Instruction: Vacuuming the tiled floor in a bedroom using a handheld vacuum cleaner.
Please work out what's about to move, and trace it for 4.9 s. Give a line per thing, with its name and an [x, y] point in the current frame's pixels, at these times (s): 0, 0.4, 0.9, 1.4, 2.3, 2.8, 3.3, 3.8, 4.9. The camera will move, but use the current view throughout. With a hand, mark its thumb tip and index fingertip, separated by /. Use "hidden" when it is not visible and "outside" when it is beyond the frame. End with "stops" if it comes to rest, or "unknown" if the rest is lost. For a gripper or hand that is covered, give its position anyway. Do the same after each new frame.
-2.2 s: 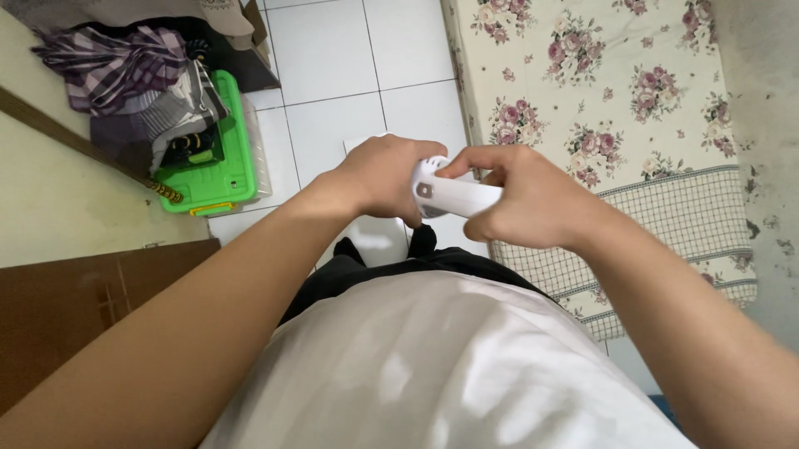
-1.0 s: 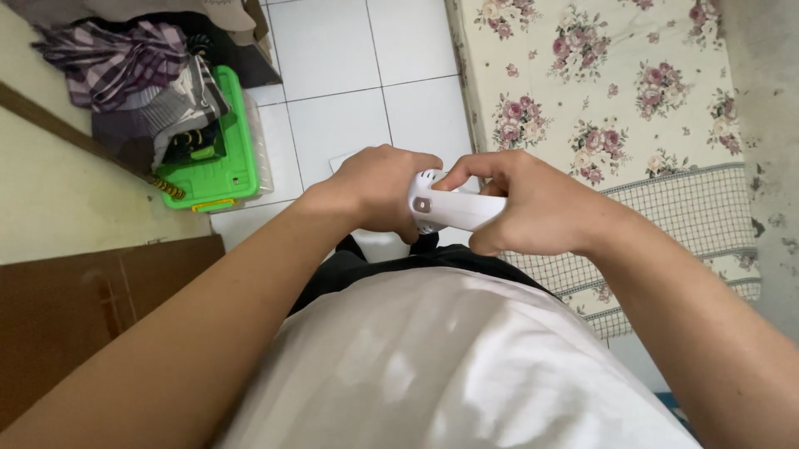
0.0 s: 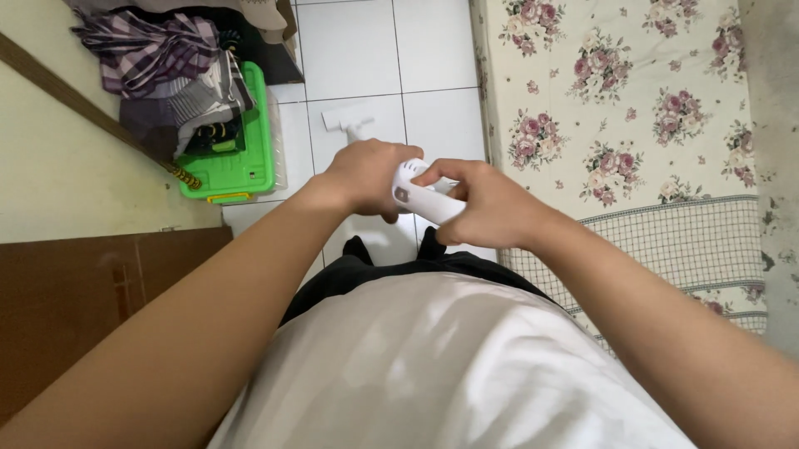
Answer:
white stick vacuum cleaner: [411, 186] [401, 211] [340, 191] [269, 224] [218, 207] [212, 224] [192, 259] [216, 251] [245, 244]
left hand: [390, 222]/[416, 173] [378, 254]/[409, 189] [319, 224]/[355, 176] [284, 276]/[289, 167] [235, 233]/[240, 182] [231, 247]/[235, 197] [226, 293]/[224, 224] [244, 292]/[244, 217] [259, 271]/[262, 210]
right hand: [446, 239]/[419, 187] [441, 261]/[408, 204] [366, 250]/[348, 192] [288, 285]/[277, 223] [228, 265]/[212, 211] [199, 284]/[209, 220] [167, 309]/[179, 257] [197, 300]/[213, 249] [232, 292]/[243, 247]

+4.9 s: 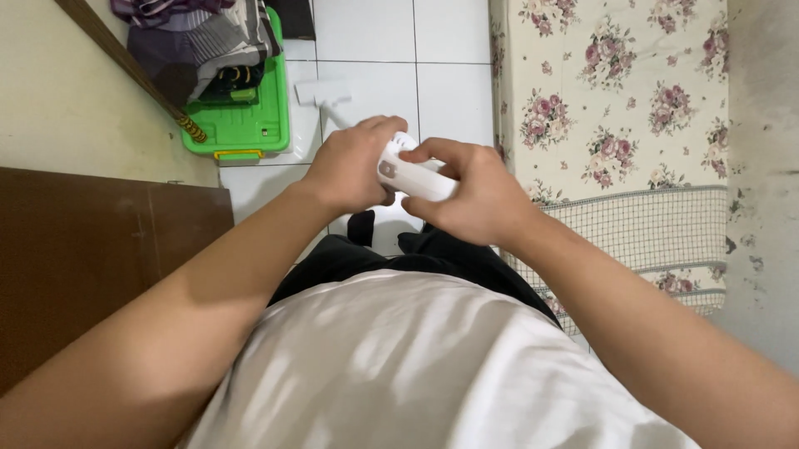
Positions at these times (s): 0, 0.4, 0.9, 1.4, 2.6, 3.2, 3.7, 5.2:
white stick vacuum cleaner: [398, 163] [422, 179] [441, 162] [514, 173] [594, 203] [650, 216] [687, 213] [756, 177]
left hand: [390, 199]/[402, 133] [413, 230]/[426, 147] [431, 204]/[447, 138] [508, 216]/[504, 165] [559, 245]/[584, 183] [613, 257]/[639, 208] [651, 248]/[676, 199] [706, 216]/[727, 177]
right hand: [410, 205]/[409, 163] [445, 216]/[440, 173] [454, 204]/[452, 164] [540, 212]/[531, 171] [629, 247]/[614, 203] [691, 260]/[666, 211] [733, 258]/[707, 211] outside/[794, 173]

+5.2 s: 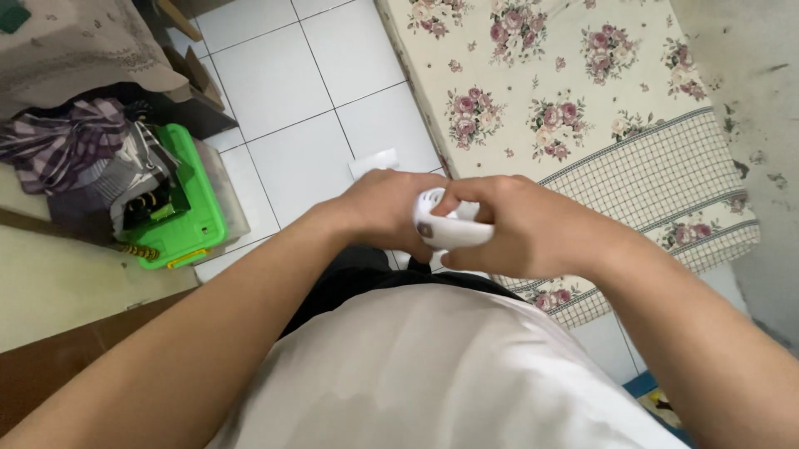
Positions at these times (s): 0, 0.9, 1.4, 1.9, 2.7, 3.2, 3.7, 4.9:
white stick vacuum cleaner: [432, 220] [397, 161] [424, 172] [413, 154] [411, 125] [438, 112] [488, 143] [614, 207]
left hand: [423, 265]/[450, 209] [391, 205]/[421, 151] [412, 221]/[441, 161] [402, 197]/[425, 151] [397, 172]/[432, 116] [426, 154]/[450, 102] [471, 178]/[485, 130] [587, 241]/[593, 195]
right hand: [445, 266]/[437, 217] [400, 195]/[398, 151] [430, 209]/[429, 169] [416, 192]/[415, 148] [409, 153]/[408, 116] [453, 143]/[440, 110] [510, 182]/[497, 141] [660, 249]/[632, 207]

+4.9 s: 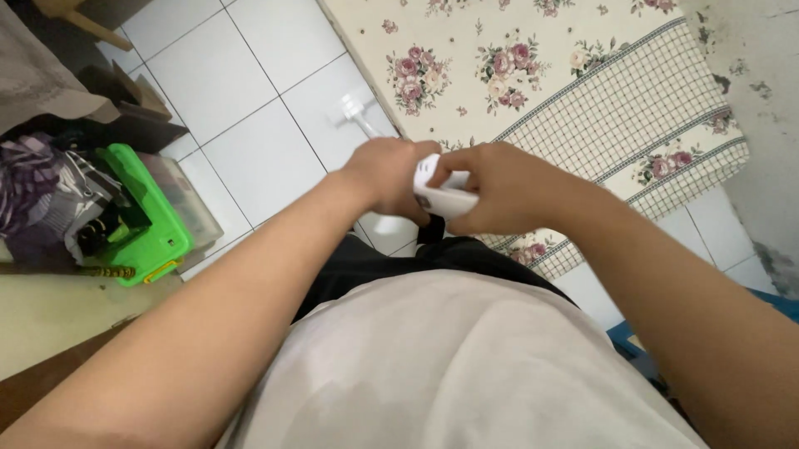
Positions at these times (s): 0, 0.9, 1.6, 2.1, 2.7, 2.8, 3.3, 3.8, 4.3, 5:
white stick vacuum cleaner: [429, 187] [421, 184] [431, 214] [401, 236] [356, 295] [353, 318] [343, 395] [347, 445] outside outside
left hand: [420, 225]/[427, 173] [403, 231]/[435, 168] [423, 257]/[445, 187] [414, 275]/[408, 197] [380, 315]/[366, 262] [379, 338]/[366, 287] [359, 401]/[349, 350] outside/[353, 410] outside/[399, 423] outside
right hand: [455, 233]/[438, 187] [446, 254]/[416, 190] [463, 251]/[431, 224] [426, 279]/[405, 251] [388, 340]/[359, 307] [390, 366]/[359, 329] outside/[345, 419] outside outside outside

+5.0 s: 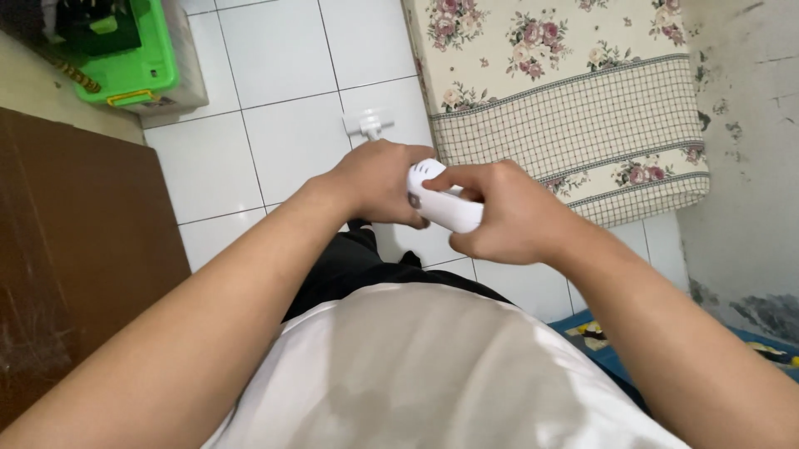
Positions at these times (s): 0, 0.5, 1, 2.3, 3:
white stick vacuum cleaner: [426, 190] [425, 213] [430, 233] [484, 242] [523, 266]
left hand: [418, 231]/[428, 184] [418, 250]/[432, 187] [418, 273]/[439, 203] [477, 275]/[488, 227] [512, 304]/[523, 251]
right hand: [463, 240]/[430, 189] [463, 266]/[431, 214] [461, 290]/[434, 236] [526, 299]/[497, 251] [570, 320]/[529, 265]

